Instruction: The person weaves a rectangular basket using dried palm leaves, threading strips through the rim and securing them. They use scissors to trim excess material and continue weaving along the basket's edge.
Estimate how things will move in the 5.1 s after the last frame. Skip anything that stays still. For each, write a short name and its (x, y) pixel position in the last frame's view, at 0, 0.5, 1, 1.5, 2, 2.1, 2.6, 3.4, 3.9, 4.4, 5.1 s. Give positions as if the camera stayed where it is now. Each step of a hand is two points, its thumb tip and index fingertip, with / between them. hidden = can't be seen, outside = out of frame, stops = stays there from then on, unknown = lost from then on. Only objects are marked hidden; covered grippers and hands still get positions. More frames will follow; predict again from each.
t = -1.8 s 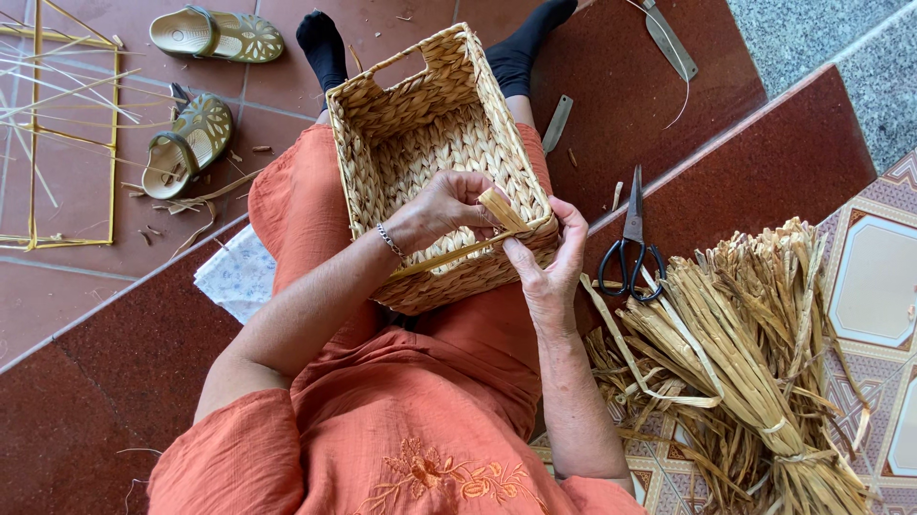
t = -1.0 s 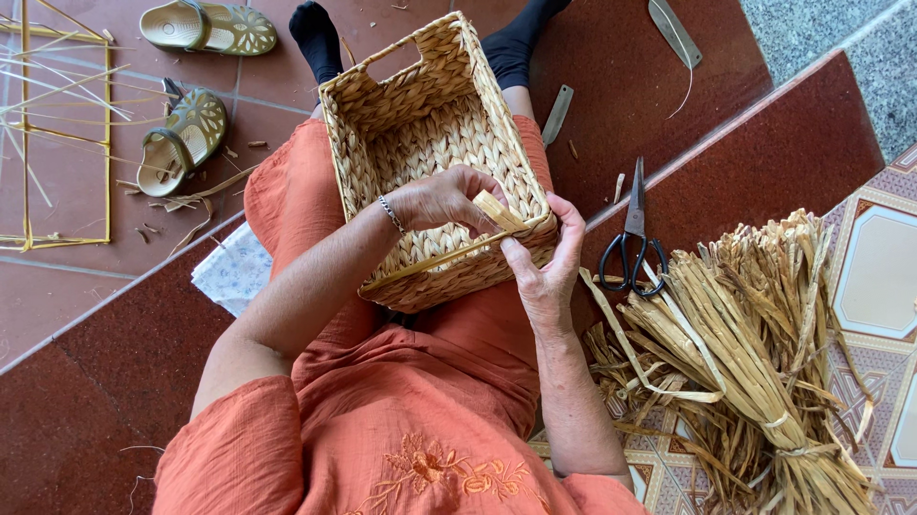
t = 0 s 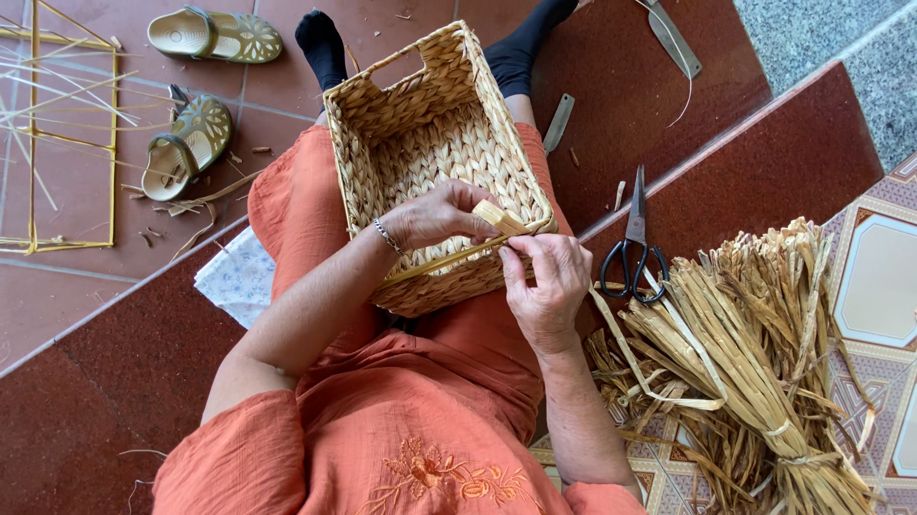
short dried leaf strip: (500, 219) (497, 217) (494, 217) (505, 232) (503, 233) (505, 249) (496, 277) (485, 242) (473, 235) (461, 226) (489, 245)
left hand: (494, 230)/(505, 224) (497, 230)/(512, 212) (496, 235)/(509, 212) (497, 233)/(509, 216) (494, 236)/(495, 216) (493, 239)/(491, 214) (493, 263)/(504, 236) (481, 240)/(488, 229) (449, 220)/(452, 214) (382, 178)/(385, 162) (477, 254)/(476, 242)
right hand: (502, 247)/(515, 242) (511, 242)/(516, 247) (512, 238)/(514, 248) (522, 263)/(526, 270) (508, 257)/(506, 279) (514, 278)/(518, 297) (485, 316)/(485, 321) (509, 256)/(517, 223) (493, 237)/(513, 230) (496, 231)/(514, 227) (508, 229)/(514, 226)

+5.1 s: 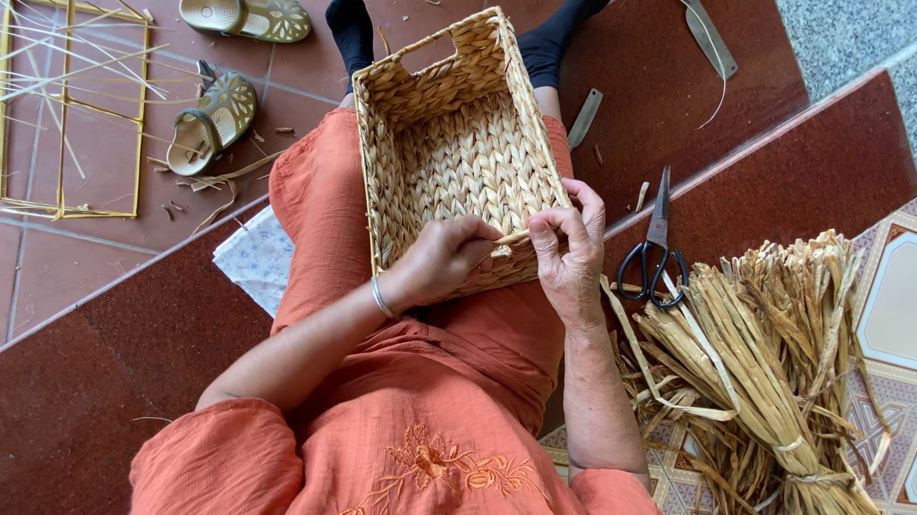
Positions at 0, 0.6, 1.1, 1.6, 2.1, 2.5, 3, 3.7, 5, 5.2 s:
rectangular woven basket: (458, 154) (457, 153) (456, 155) (455, 158) (456, 156) (458, 159) (454, 164) (455, 186) (484, 194) (483, 191)
short dried leaf strip: (509, 239) (484, 248) (483, 253) (483, 245) (489, 244) (489, 243) (478, 247) (441, 267) hidden hidden
long dried leaf strip: (719, 415) (719, 415) (719, 415) (719, 415) (719, 415) (719, 415) (719, 415) (719, 415) (706, 426) (664, 391)
left hand: (496, 247)/(495, 235) (461, 262)/(466, 251) (458, 259)/(460, 265) (469, 246)/(476, 243) (489, 278)/(467, 259) (462, 260)/(465, 247) (456, 248)/(457, 250) (427, 274)/(424, 269) (463, 250)/(464, 255) (466, 253)/(471, 255)
right hand: (530, 223)/(536, 221) (500, 239)/(503, 232) (500, 235)/(502, 236) (513, 236)/(505, 233) (525, 237)/(514, 227) (515, 245)/(512, 229) (506, 237)/(507, 230) (508, 292)/(519, 281) (681, 354)/(683, 363) (665, 370)/(667, 374)

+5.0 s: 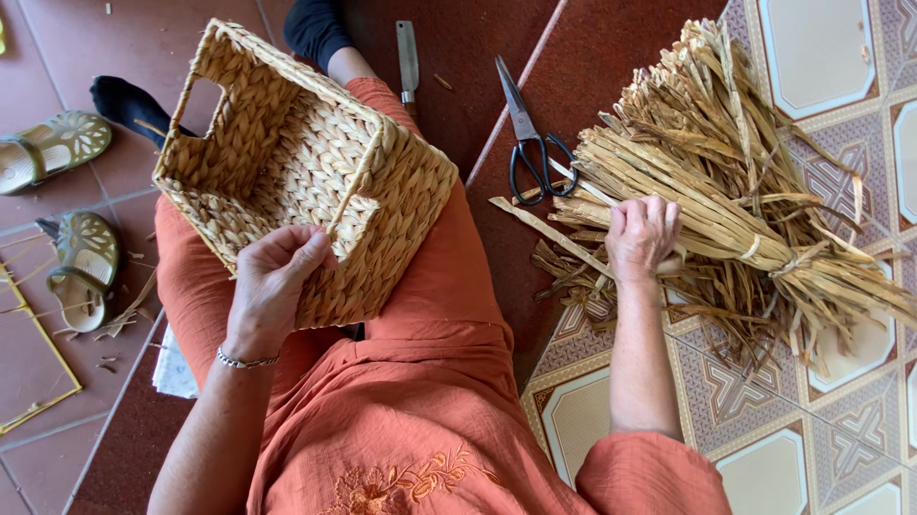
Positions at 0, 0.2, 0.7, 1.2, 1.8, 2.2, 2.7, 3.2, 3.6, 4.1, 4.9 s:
rectangular woven basket: (304, 175) (300, 173) (290, 159) (288, 155) (288, 153) (286, 153) (284, 152) (284, 152) (282, 152) (286, 150) (278, 149)
long dried leaf strip: (663, 257) (604, 250) (467, 258) (424, 237) (405, 235) (395, 234) (393, 240) (396, 286) (346, 253) (359, 244) (392, 259)
left hand: (320, 239)/(329, 242) (323, 240)/(335, 239) (332, 217)/(344, 220) (342, 210)/(352, 231) (344, 208)/(352, 225) (342, 213)/(340, 208) (343, 213)/(342, 216) (343, 209)/(342, 202) (340, 211)/(339, 193) (346, 209)/(350, 197) (350, 216)/(343, 217)
right hand: (616, 205)/(621, 212) (603, 229)/(607, 232) (501, 263)/(492, 242) (463, 222)/(462, 207) (425, 218)/(421, 209) (414, 217)/(409, 212) (418, 228)/(422, 223) (371, 218)/(372, 198) (344, 195)/(345, 193) (378, 216)/(387, 199) (434, 254)/(457, 273)

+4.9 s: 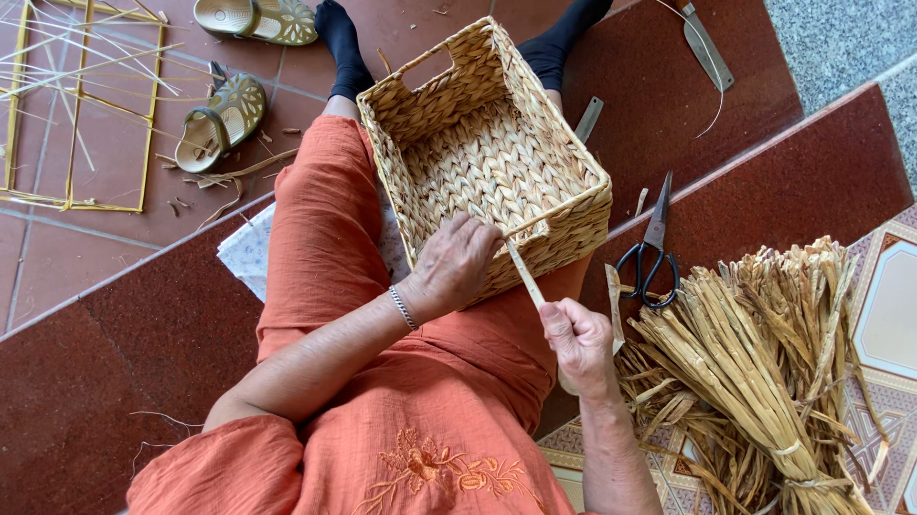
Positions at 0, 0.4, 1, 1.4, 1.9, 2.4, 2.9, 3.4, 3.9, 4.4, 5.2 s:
long dried leaf strip: (540, 303) (526, 314) (406, 57) (368, 127) (396, 149) (394, 146) (411, 169) (512, 359) (297, 364) (430, 164) (444, 148)
left hand: (498, 240)/(493, 237) (498, 239)/(493, 234) (506, 232)/(486, 213) (507, 233)/(504, 223) (505, 233)/(497, 233) (502, 249)/(500, 230) (500, 249)/(497, 235) (503, 233)/(497, 227) (500, 229)/(498, 228) (500, 224)/(503, 235) (493, 253)/(498, 226)
right hand: (548, 312)/(550, 338) (532, 334)/(525, 353) outside/(396, 3) (550, 116)/(548, 145) (503, 247)/(493, 231) (514, 266)/(517, 278) (502, 272)/(505, 292) (492, 439)/(518, 438) (348, 512)/(339, 423) (523, 242)/(513, 242) (503, 261)/(518, 270)

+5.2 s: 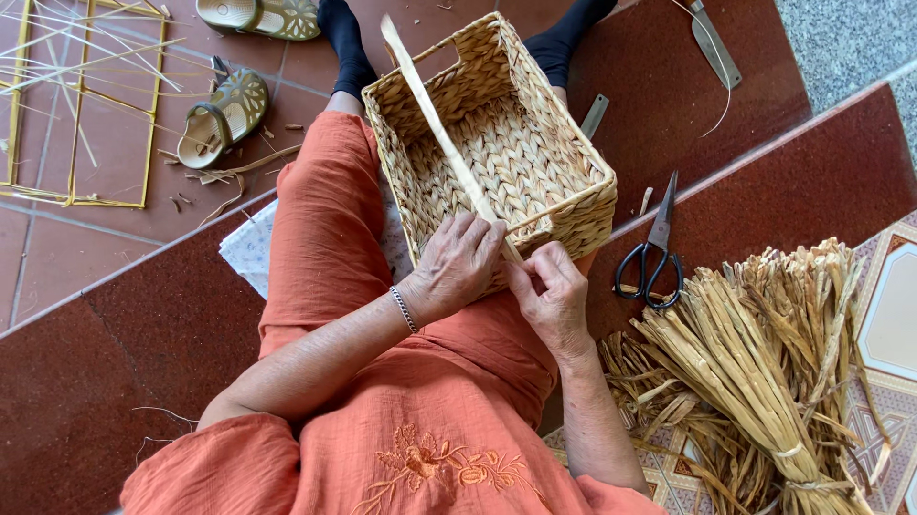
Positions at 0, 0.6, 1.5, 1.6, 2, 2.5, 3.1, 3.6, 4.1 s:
long dried leaf strip: (447, 147) (470, 182) (617, 168) (573, 108) (397, 174) (419, 165) (451, 214) (479, 362) (509, 205)
left hand: (495, 253)/(501, 226) (493, 242)/(485, 230) (490, 220)/(490, 230) (490, 221)/(487, 232) (492, 227)/(479, 195) (477, 216)/(480, 205) (479, 248)/(469, 244) (497, 266)/(488, 230) (482, 223)/(476, 226)
right hand: (506, 262)/(521, 271) (501, 313)/(524, 325) (712, 253)/(564, 230) (607, 139)/(553, 131) (532, 235)/(522, 243) (497, 255)/(500, 264) (484, 302)/(498, 321) (444, 445)/(489, 444) (540, 298)/(467, 255)

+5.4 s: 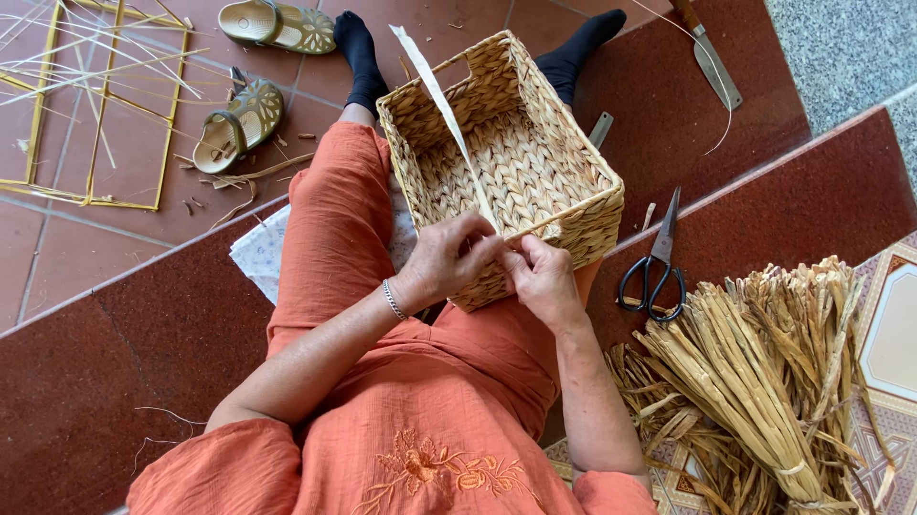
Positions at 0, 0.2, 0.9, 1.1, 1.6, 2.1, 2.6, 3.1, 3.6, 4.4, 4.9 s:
rectangular woven basket: (499, 166) (499, 168) (499, 164) (499, 165) (498, 165) (500, 167) (501, 170) (511, 177) (516, 181) stops
long dried leaf strip: (458, 140) (465, 137) (498, 287) (517, 344) (567, 380) (547, 383) stops
black-handled scissors: (659, 257) (659, 257) (659, 257) (659, 257) (659, 257) (657, 254) (661, 225) (609, 64) (558, 32) (536, 40) (533, 43)
left hand: (493, 239)/(485, 235) (502, 245)/(492, 241) (511, 237)/(491, 241) (513, 240)/(494, 243) (515, 245)/(496, 250) (515, 247)/(499, 248) (527, 140)/(525, 157) (541, 67)/(542, 78) (541, 70)/(546, 87) (541, 80)/(546, 91) (536, 77)/(542, 88)
right hand: (501, 249)/(497, 249) (504, 256)/(513, 259) (483, 338)/(505, 348) (495, 398)/(515, 408) (574, 372)/(568, 375) (635, 293)/(665, 273) (669, 245)/(692, 230) (661, 100)/(646, 129) (601, 38)/(614, 100) (573, 74)/(582, 107) (569, 79)/(580, 112)

